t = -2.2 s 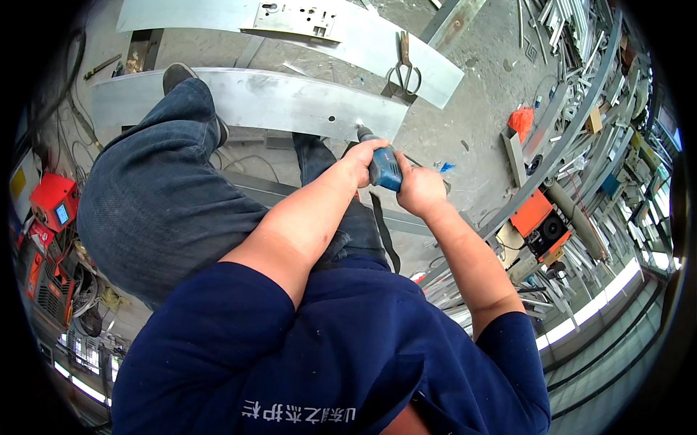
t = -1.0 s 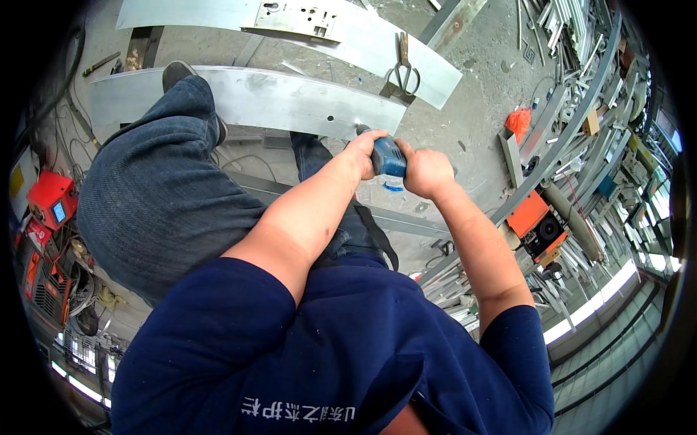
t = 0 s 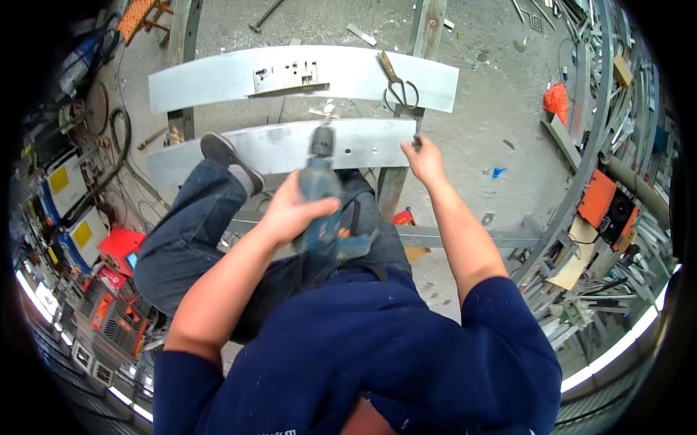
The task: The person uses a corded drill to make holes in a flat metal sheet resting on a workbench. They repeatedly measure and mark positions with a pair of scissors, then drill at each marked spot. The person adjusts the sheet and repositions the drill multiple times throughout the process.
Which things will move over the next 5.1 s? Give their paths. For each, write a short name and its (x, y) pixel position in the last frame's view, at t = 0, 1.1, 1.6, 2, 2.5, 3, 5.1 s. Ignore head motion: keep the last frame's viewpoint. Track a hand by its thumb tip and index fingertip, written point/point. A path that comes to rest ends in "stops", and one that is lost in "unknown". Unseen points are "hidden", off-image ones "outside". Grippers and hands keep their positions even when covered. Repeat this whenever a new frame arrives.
blue corded drill: (319, 196) (315, 173) (323, 165) (321, 164) (334, 156) (301, 177) (315, 248)
large rusty scissors: (394, 82) (415, 150) (437, 171) (434, 167) (439, 188) (391, 170) (392, 233)
metal drill bit: (328, 115) (366, 97) (394, 121) (392, 123) (408, 127) (347, 69) (356, 200)
left hand: (337, 205)/(323, 178) (323, 211)/(301, 147) (320, 194)/(307, 136) (314, 189)/(301, 133) (319, 178)/(319, 123) (322, 169)/(321, 152) (342, 240)/(343, 231)
right hand: (402, 144)/(415, 138) (390, 190)/(427, 148) (407, 207)/(455, 180) (406, 201)/(454, 190) (416, 199)/(433, 201) (367, 174)/(372, 188) (371, 257)/(418, 216)

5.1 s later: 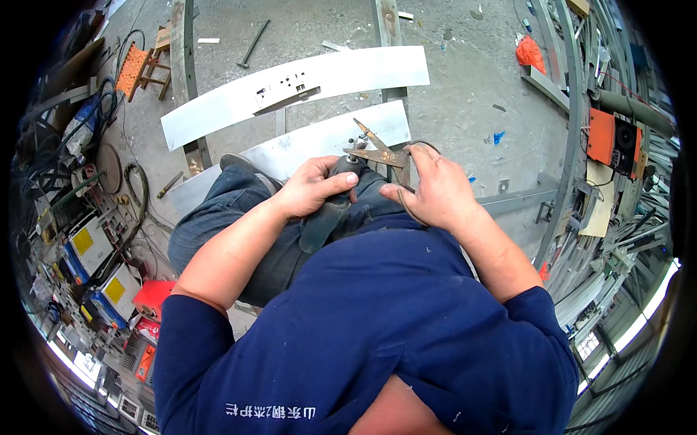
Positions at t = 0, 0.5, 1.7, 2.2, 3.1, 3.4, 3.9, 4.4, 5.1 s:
large rusty scissors: (394, 160) (394, 158) (416, 172) (401, 164) stops
right hand: (385, 190)/(415, 149) (387, 182)/(418, 168) (394, 188)/(418, 178) (388, 197)/(418, 163) (392, 189)/(419, 162) (391, 193)/(418, 181) (389, 187)/(421, 160) (386, 191)/(417, 158) (390, 189)/(418, 177)

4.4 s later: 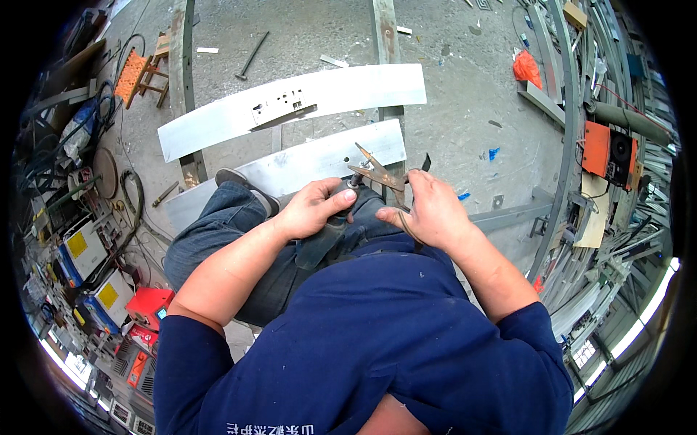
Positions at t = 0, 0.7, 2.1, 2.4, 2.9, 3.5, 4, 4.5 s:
blue corded drill: (332, 217) (332, 221) (340, 215) (335, 219) (336, 214) (335, 216) (336, 208) (315, 209)
large rusty scissors: (393, 184) (393, 189) (398, 189) (396, 192) (398, 187) (401, 190) (436, 174) (409, 126)
metal drill bit: (359, 174) (361, 178) (366, 176) (366, 175) (364, 172) (364, 169) (363, 175) (324, 165)
left hand: (353, 192)/(354, 205) (350, 197)/(352, 213) (356, 200)/(353, 212) (354, 199)/(355, 209) (355, 199)/(354, 203) (355, 196)/(352, 209) (356, 217)/(354, 208) (336, 199)/(328, 197)
right hand: (381, 216)/(412, 183) (384, 214)/(412, 202) (384, 217)/(417, 192) (384, 218)/(416, 207) (384, 216)/(417, 189) (386, 211)/(414, 209) (423, 180)/(437, 186) (398, 129)/(418, 139)

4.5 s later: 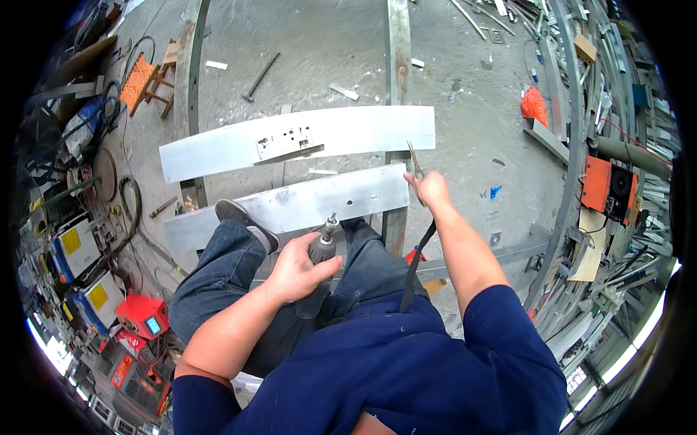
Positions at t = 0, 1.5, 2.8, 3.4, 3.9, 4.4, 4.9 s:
blue corded drill: (319, 266) (409, 237) (409, 233) (406, 222) (405, 217) (402, 215) (401, 213)
large rusty scissors: (417, 173) (395, 130) stops
metal drill bit: (331, 223) (379, 204) (373, 201) stops
left hand: (340, 260)/(332, 255) (409, 210)/(413, 220) (409, 215)/(412, 225) (400, 200)/(408, 207) (395, 196)/(404, 202) stops
right hand: (405, 175)/(425, 186) (430, 262)/(420, 224) (432, 252)/(417, 217) (423, 238)/(412, 207) (424, 227)/(406, 201) (423, 221)/(402, 198) (422, 218)/(401, 196)

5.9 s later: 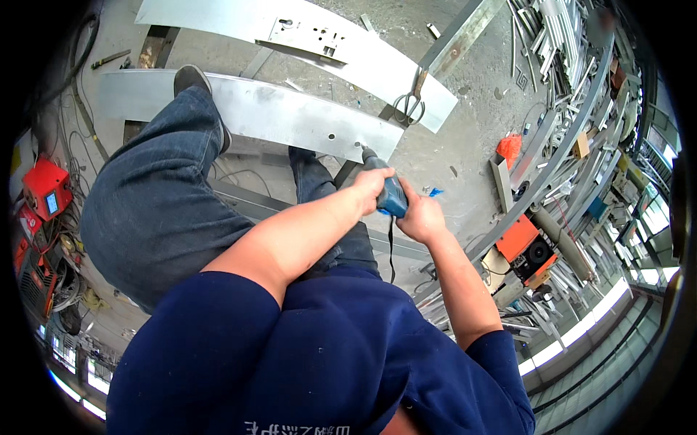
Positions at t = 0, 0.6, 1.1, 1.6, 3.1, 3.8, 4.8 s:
blue corded drill: (389, 194) (378, 188) (349, 158) (317, 174) (322, 90) (337, 125) (340, 115)
large rusty scissors: (415, 95) (415, 95) (415, 95) (415, 95) (410, 97) (439, 161) (510, 172)
metal drill bit: (360, 146) (380, 124) (383, 62) (399, 66) hidden (426, 103) (425, 95)
left hand: (392, 168)/(393, 177) (395, 180)/(373, 171) (370, 164)/(352, 136) (331, 217)/(320, 150) (335, 130)/(307, 74) (320, 163)/(334, 92) (324, 157)/(333, 89)
right hand: (404, 219)/(403, 179) (377, 235)/(405, 188) (358, 228)/(379, 169) (367, 175)/(370, 152) (400, 108)/(408, 112) (420, 166)/(420, 160) (494, 160)/(477, 159)

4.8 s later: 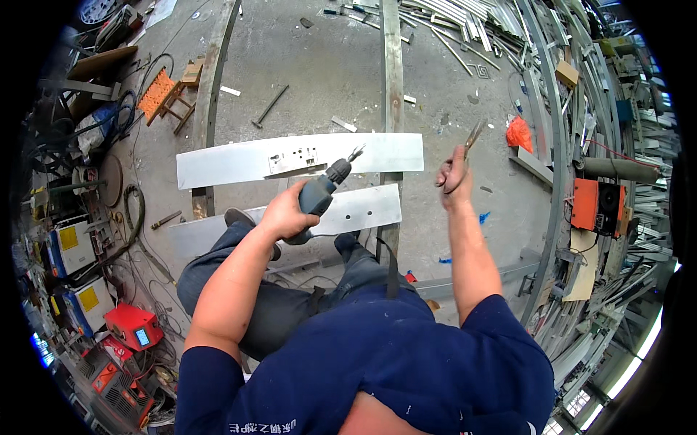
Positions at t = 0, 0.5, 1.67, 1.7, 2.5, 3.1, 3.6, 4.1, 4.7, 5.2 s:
blue corded drill: (316, 196) (301, 202) (296, 240) (303, 241) (350, 264) (294, 271) (283, 287) (313, 288) (300, 298) (302, 296)
large rusty scissors: (463, 152) (384, 155) hidden hidden (370, 175) (370, 175) hidden hidden hidden hidden
metal drill bit: (356, 153) (310, 143) hidden hidden hidden hidden hidden (247, 289) (247, 285) hidden
left hand: (317, 223)/(307, 184) (313, 217)/(297, 197) (339, 229)/(337, 223) (344, 230)/(340, 224) (355, 237)/(354, 236) (292, 253)/(292, 250) (273, 273)/(277, 271) (306, 289)/(307, 287) (295, 296)/(297, 295) (297, 293)/(298, 292)
right hand: (441, 155)/(438, 164) (377, 170)/(389, 170) (353, 218)/(343, 208) (355, 219)/(348, 210) (342, 239)/(334, 236) (267, 244)/(267, 240) (252, 285)/(260, 281) (249, 290)/(248, 284) (250, 286)/(247, 281) (241, 290)/(241, 281)

